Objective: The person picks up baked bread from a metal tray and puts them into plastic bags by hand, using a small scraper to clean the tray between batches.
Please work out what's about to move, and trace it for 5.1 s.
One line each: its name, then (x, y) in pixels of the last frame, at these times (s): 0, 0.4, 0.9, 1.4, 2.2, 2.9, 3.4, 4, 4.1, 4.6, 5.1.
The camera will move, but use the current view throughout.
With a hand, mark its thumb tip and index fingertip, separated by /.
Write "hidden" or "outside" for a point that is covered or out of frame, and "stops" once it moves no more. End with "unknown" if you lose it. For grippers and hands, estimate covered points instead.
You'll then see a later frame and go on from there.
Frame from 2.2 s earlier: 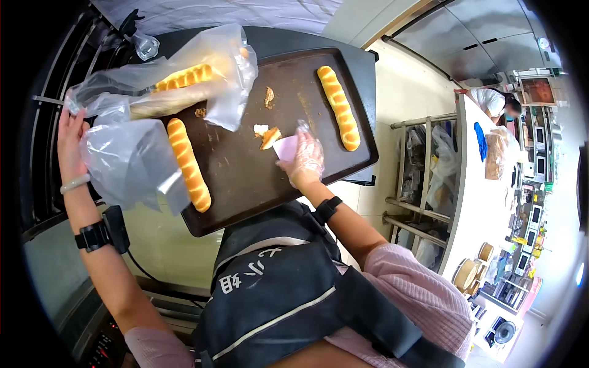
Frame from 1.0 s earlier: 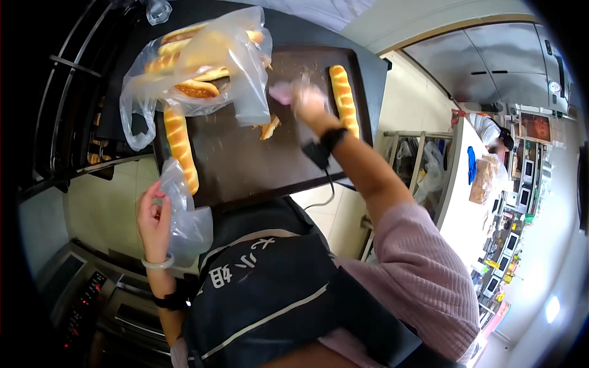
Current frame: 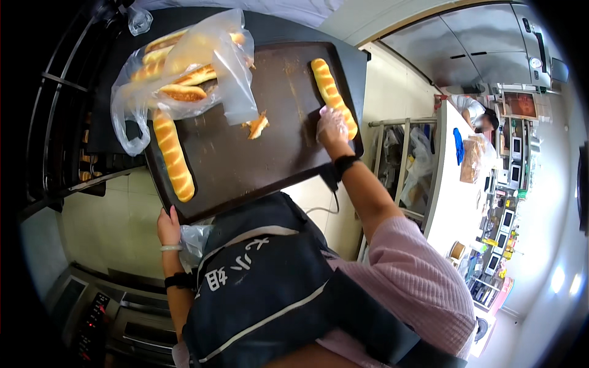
pink plastic scraper: (325, 113) (298, 95) (284, 108) (291, 106) (291, 106) (284, 106) (215, 163) (213, 107) (196, 116) (195, 169) (241, 152)
long ridged bread loaf: (332, 96) (332, 93) (332, 93) (334, 103) (162, 70) hidden hidden hidden hidden hidden hidden
clear plastic bag of bread loaves: (186, 71) (186, 71) (186, 71) (181, 69) (180, 67) (188, 60) (150, 78) stops
empty clear plastic bag: (194, 242) (194, 244) (191, 244) (153, 196) (134, 159) (114, 95) (190, 241) (196, 237) (196, 236) (194, 237) (167, 218)
dark metal baking tray: (251, 131) (252, 134) (252, 133) (249, 126) (249, 126) (249, 126) (246, 122) (240, 120) (239, 122) (236, 128) (242, 125)
left hand: (171, 206)/(167, 210) (172, 209)/(169, 212) (166, 212)/(160, 210) (140, 141)/(129, 130) (89, 90)/(98, 76) (93, 27)/(101, 17) (176, 207)/(169, 190) (179, 208)/(168, 189) (179, 209)/(168, 189) (178, 208)/(166, 190) (195, 189)/(185, 180)
right hand: (320, 123)/(323, 116) (303, 97)/(307, 88) (292, 104)/(298, 89) (348, 106)/(324, 103) (194, 63)/(192, 64) (293, 117)/(291, 102) (215, 166)/(229, 159) (201, 117)/(209, 112) (194, 121)/(200, 117) (204, 162)/(213, 155) (195, 166)/(196, 138)

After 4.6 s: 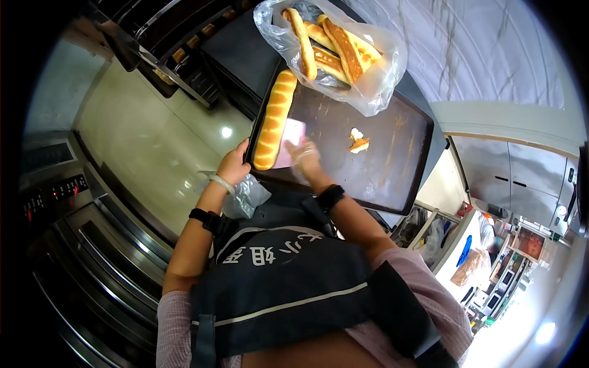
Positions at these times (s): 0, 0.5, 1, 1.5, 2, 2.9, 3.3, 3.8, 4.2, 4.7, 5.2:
pink plastic scraper: (290, 143) (359, 160) stops
long ridged bread loaf: (275, 120) (290, 119) (339, 122) (340, 23) (343, 30) hidden hidden hidden hidden hidden hidden
clear plastic bag of bread loaves: (335, 50) (335, 50) (345, 53) (370, 56) (373, 52) (470, 105) (435, 255) (418, 228) (436, 253) (406, 227) (323, 166)
empty clear plastic bag: (243, 195) (243, 162) (247, 94) (335, 125) (325, 116) outside (224, 167) (323, 261) (294, 222) (313, 233) (301, 240)
left hand: (247, 161)/(247, 139) (289, 158)/(281, 145) (262, 33)/(244, 22) (356, 60)/(364, 51) (335, 51)/(339, 33) unknown
right hand: (294, 142)/(301, 142) (296, 140)/(311, 119) (351, 131)/(335, 126) (323, 57)/(334, 46) (344, 51)/(353, 31) (471, 147)/(472, 136) (450, 234)/(458, 231) (400, 231)/(409, 212) (390, 232)/(409, 211) (356, 211)/(383, 158) (356, 218)/(379, 169)

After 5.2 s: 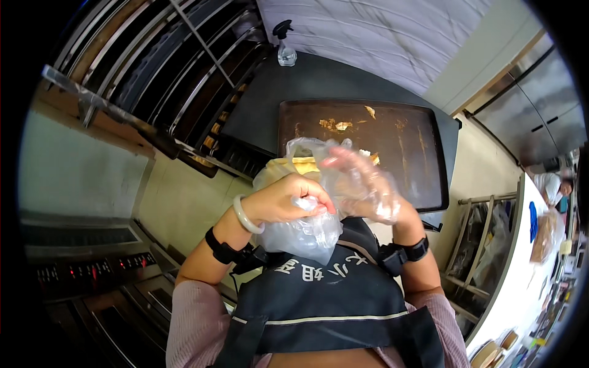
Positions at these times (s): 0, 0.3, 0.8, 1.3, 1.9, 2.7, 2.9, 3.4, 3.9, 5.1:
pink plastic scraper: (365, 170) (365, 170) (365, 170) (365, 170) (365, 170) (365, 170) (365, 170) (365, 170) (365, 170) (402, 195)
clear plastic bag of bread loaves: (299, 173) (327, 195) (316, 182) (316, 180) (302, 177) (319, 178) (314, 178) (311, 180) (328, 71) (331, 72)
empty clear plastic bag: (302, 233) (241, 194) (252, 189) (292, 221) (322, 213) (311, 218) (309, 222) (295, 222) (256, 234) (290, 231)
dark metal baking tray: (364, 154) (364, 154) (364, 154) (364, 154) (364, 154) (364, 154) (364, 154) (364, 154) (364, 154) (361, 166)
left hand: (323, 210)/(330, 212) (312, 181)/(316, 173) (297, 178)/(294, 176) (262, 181)/(265, 197) (328, 181)/(330, 169) (320, 183)/(323, 181) (314, 190)/(315, 189) (280, 201)/(283, 186) (230, 223)/(228, 219) (277, 187)/(272, 194)
right hand: (341, 204)/(335, 157) (330, 193)/(320, 171) (360, 173)/(359, 160) (382, 177)/(380, 171) (342, 184)/(338, 175) (326, 187)/(315, 178) (325, 194)/(318, 186) (323, 189)/(321, 180) (350, 41)/(344, 36) (411, 206)/(407, 193)

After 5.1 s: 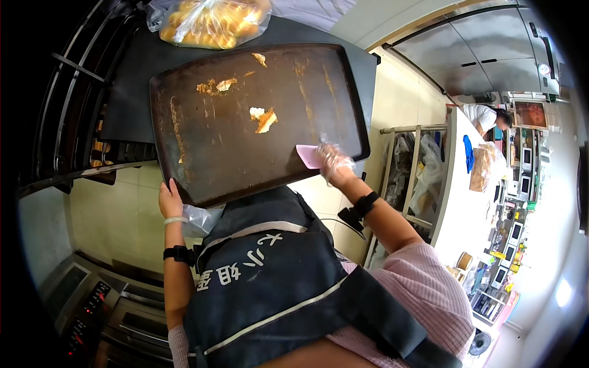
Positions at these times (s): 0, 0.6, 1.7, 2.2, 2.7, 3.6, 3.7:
pink plastic scraper: (310, 155) (307, 149) (316, 111) (337, 151) (335, 145) (323, 90) (324, 98)
empty clear plastic bag: (200, 221) (205, 221) (187, 216) (186, 218) (185, 219) (199, 227) (199, 227)
dark metal baking tray: (260, 121) (256, 117) (279, 113) (273, 116) (280, 116) (263, 108) (262, 108)
left hand: (171, 178)/(169, 185) (172, 182)/(169, 189) (167, 177)/(163, 181) (162, 175)/(156, 173) (168, 179)/(163, 183) (169, 185)/(167, 187) (170, 185)/(168, 188)
right hand: (325, 161)/(318, 147) (322, 149)/(316, 141) (307, 123)/(308, 118) (326, 154)/(328, 145) (333, 154)/(335, 144) (335, 103)/(331, 99) (336, 111)/(331, 107)

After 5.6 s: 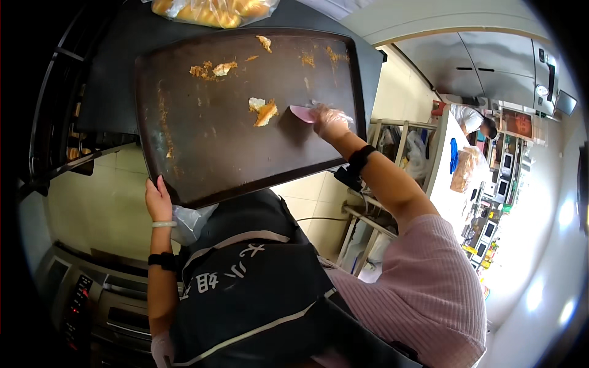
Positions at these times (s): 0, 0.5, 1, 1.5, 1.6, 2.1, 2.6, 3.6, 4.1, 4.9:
pink plastic scraper: (303, 113) (314, 63) (235, 137) (203, 106) (207, 60) (207, 92) (183, 159) (165, 91) (169, 110) (169, 70)
empty clear plastic bag: (190, 222) (193, 219) (192, 218) (188, 220) (188, 220) (185, 218) (180, 219) (179, 218) (177, 222) (178, 222)
dark metal baking tray: (251, 112) (251, 111) (247, 106) (234, 105) (236, 105) (228, 106) (224, 110) (218, 106) stops
left hand: (160, 176)/(157, 180) (162, 174)/(158, 177) (166, 173)/(161, 177) (170, 173)/(166, 178) (171, 173)/(166, 177) (172, 170)/(170, 175) (154, 165)/(175, 173) (163, 167)/(178, 171) stops
right hand: (316, 118)/(311, 110) (322, 75)/(323, 72) (251, 139)/(248, 132) (212, 101)/(219, 97) (212, 66)/(223, 68) (218, 105)/(222, 101) (194, 163)/(196, 154) (178, 107)/(182, 100) (173, 105)/(182, 97) (174, 83)/(184, 79)

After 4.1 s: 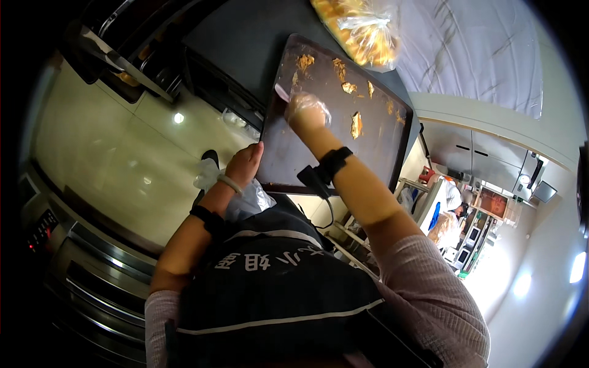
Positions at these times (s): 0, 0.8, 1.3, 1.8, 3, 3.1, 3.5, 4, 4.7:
pink plastic scraper: (283, 94) (304, 62) (273, 118) (285, 96) (331, 95) (314, 136) (340, 143) (308, 142) (293, 76)
dark metal baking tray: (335, 118) (337, 121) (335, 119) (338, 122) (338, 134) stops
left hand: (260, 141)/(260, 154) (263, 141)/(259, 153) (260, 140)/(257, 152) (260, 142)/(257, 153) (249, 140)/(250, 145) (249, 139)/(250, 144) (251, 139)/(251, 147) (254, 140)/(255, 154) (247, 141)/(245, 154)
right hand: (292, 92)/(299, 90) (304, 76)/(310, 78) (282, 124)/(288, 125) (292, 114)/(294, 116) (333, 112)/(335, 115) (325, 146)/(327, 143) (345, 156)/(345, 156) (310, 157)/(310, 159) (299, 92)/(302, 88)

